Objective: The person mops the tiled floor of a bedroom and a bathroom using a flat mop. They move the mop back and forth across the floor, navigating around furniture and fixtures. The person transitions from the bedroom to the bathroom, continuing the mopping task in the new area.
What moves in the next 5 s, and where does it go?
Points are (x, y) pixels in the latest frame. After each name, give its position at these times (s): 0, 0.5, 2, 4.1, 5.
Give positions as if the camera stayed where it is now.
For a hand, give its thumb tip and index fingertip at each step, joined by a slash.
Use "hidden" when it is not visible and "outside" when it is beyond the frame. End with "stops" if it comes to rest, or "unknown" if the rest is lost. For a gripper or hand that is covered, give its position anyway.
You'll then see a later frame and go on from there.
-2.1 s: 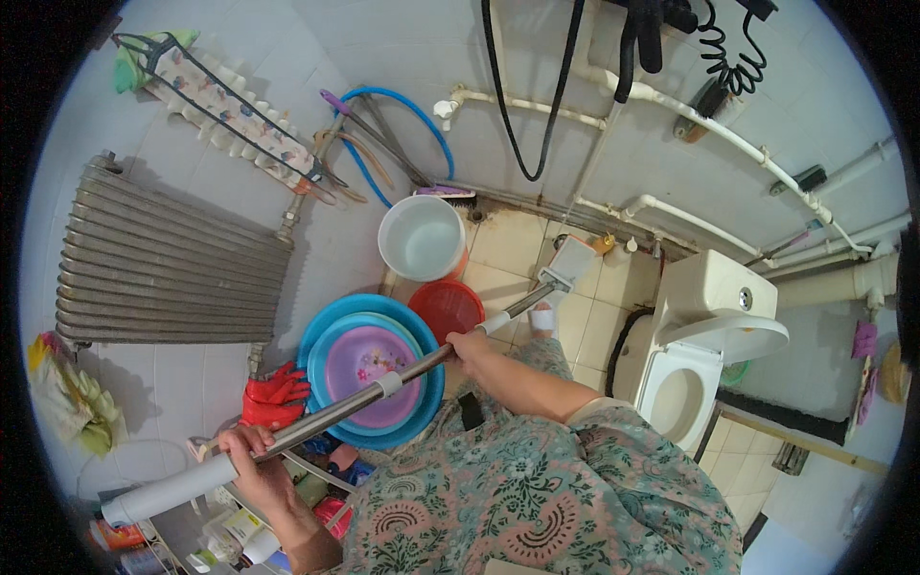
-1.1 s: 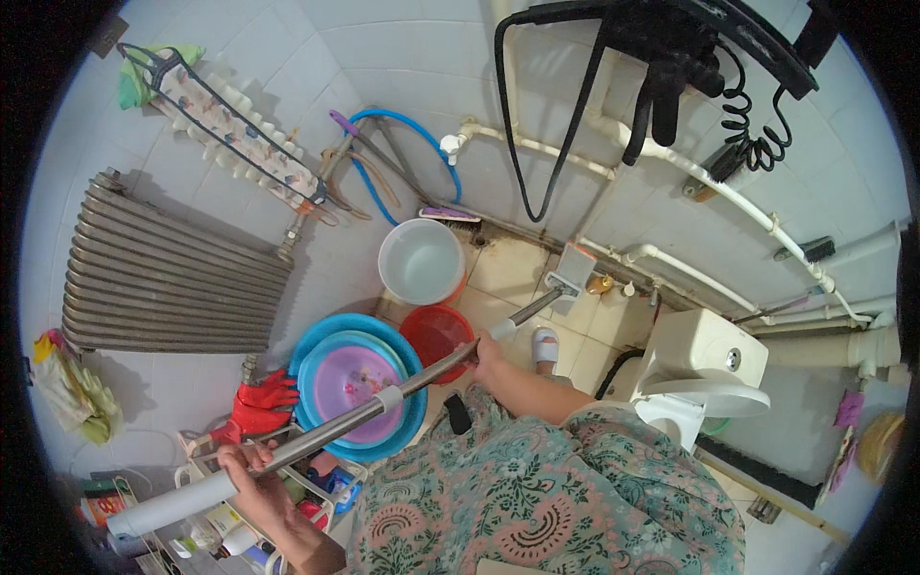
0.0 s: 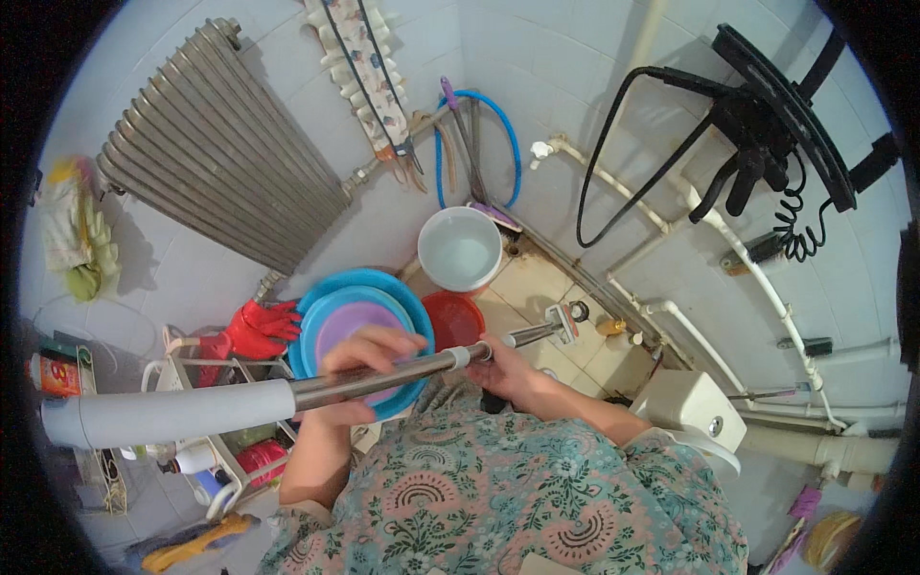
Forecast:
flat mop with steel handle: (438, 361) (498, 369) (511, 363) (501, 352) (525, 344)
left hand: (385, 408)/(381, 378) (454, 462)/(428, 458) outside (580, 356)/(561, 358) (578, 407)/(518, 421)
right hand: (484, 334)/(471, 347) (528, 326)/(523, 329) (549, 315)/(544, 318) (550, 310)/(545, 313) (564, 306)/(563, 308)

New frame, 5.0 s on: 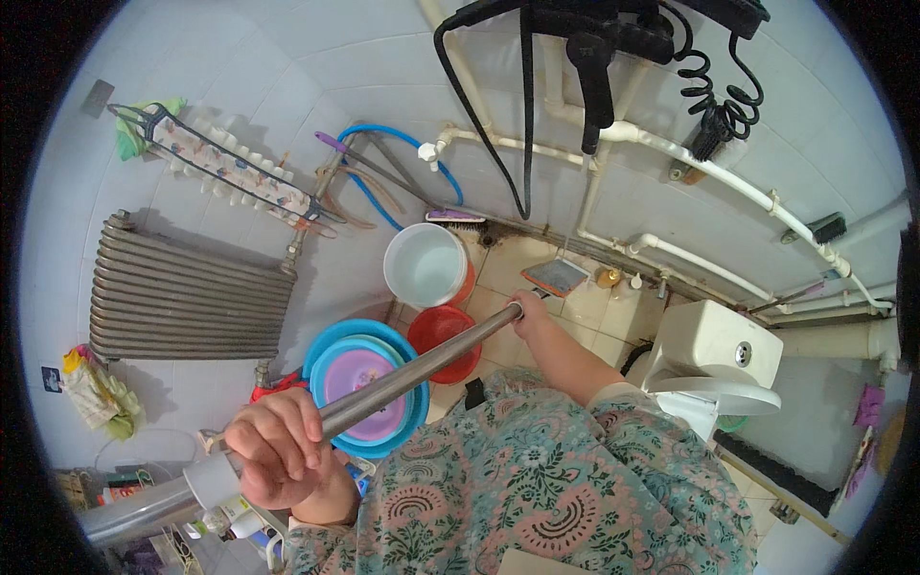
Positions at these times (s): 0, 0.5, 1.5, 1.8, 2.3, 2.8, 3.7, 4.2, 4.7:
flat mop with steel handle: (424, 368) (443, 362) (443, 358) (427, 376) (422, 327) (444, 364) (446, 375) (426, 383) (416, 389)
left hand: (249, 469)/(277, 471) (487, 347)/(476, 349) (287, 477)/(300, 476) (464, 367)/(449, 374) (474, 320)/(460, 293) (455, 378)/(442, 381) (426, 410)/(420, 414) (385, 421)/(384, 428) (382, 428)/(375, 435)
right hand: (515, 293)/(515, 294) (484, 308)/(478, 312) (514, 290)/(515, 291) (500, 290)/(500, 292) (482, 277)/(471, 277) (508, 289)/(503, 294) (494, 320)/(493, 326) (480, 326)/(477, 328) (465, 335)/(463, 338)

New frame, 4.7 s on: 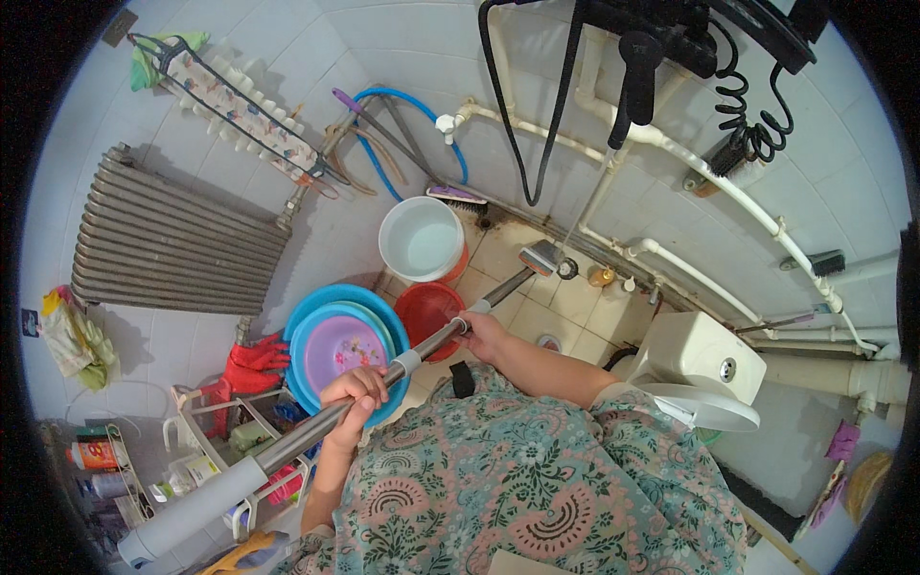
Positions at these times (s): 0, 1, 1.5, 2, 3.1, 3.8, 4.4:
flat mop with steel handle: (408, 361) (401, 370) (410, 342) (445, 328) (444, 304) (442, 302) (439, 326)
left hand: (375, 399)/(366, 405) (363, 417)/(352, 419) (376, 369)/(366, 373) (452, 353)/(441, 341) (334, 357)/(339, 366) (289, 356)/(302, 369) (149, 478)/(195, 488)
right hand: (461, 313)/(458, 315) (454, 320)/(451, 328) (470, 305)/(467, 310) (499, 278)/(499, 281) (510, 268)/(508, 272) (511, 270)/(510, 272) (516, 263)/(514, 267)

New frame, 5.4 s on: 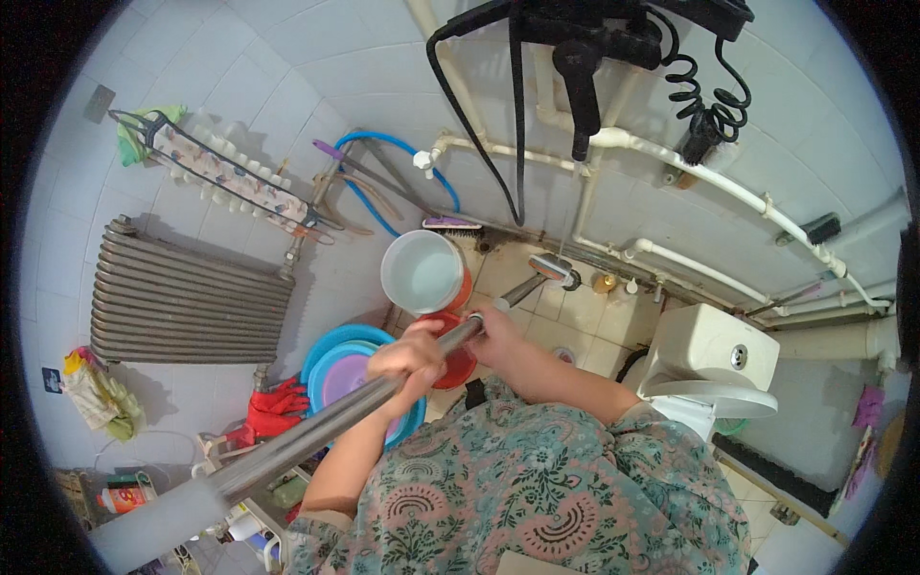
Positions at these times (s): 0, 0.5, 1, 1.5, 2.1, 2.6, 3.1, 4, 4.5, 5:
flat mop with steel handle: (431, 352) (414, 349) (427, 356) (442, 308) (527, 177) (456, 204) (419, 297) (401, 330) (395, 375) (387, 425)
left hand: (438, 372)/(427, 380) (226, 445)/(239, 453) (393, 398)/(381, 402) (472, 302)/(461, 316) (547, 152)/(538, 166) (445, 173)/(435, 189) (411, 286)/(404, 299) (402, 326)/(397, 339) (348, 414)/(342, 415) (131, 524)/(144, 513)
right hand: (469, 306)/(471, 307) (493, 294)/(493, 296) (490, 298)/(489, 302) (502, 284)/(492, 291) (582, 303)/(577, 307) (616, 292)/(612, 295) (578, 165)/(579, 112) (497, 306)/(498, 313) (465, 333)/(464, 337) (505, 359)/(502, 361)

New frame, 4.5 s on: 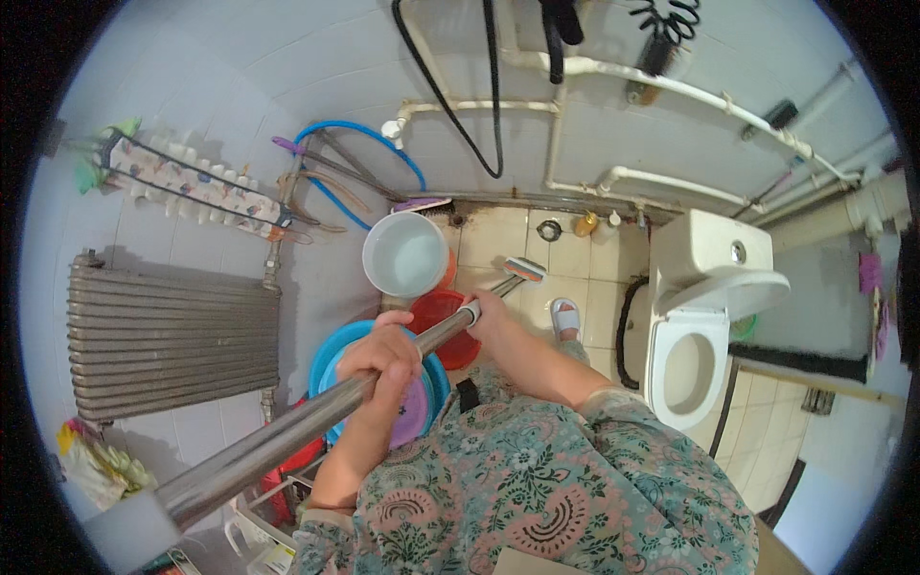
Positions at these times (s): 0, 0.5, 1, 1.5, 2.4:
flat mop with steel handle: (424, 342) (440, 391) (590, 450) (732, 472) (794, 499)
right hand: (475, 292)/(474, 295) (521, 309)/(518, 312) (582, 388)/(580, 390) (699, 446)/(697, 445) (775, 480)/(771, 478)

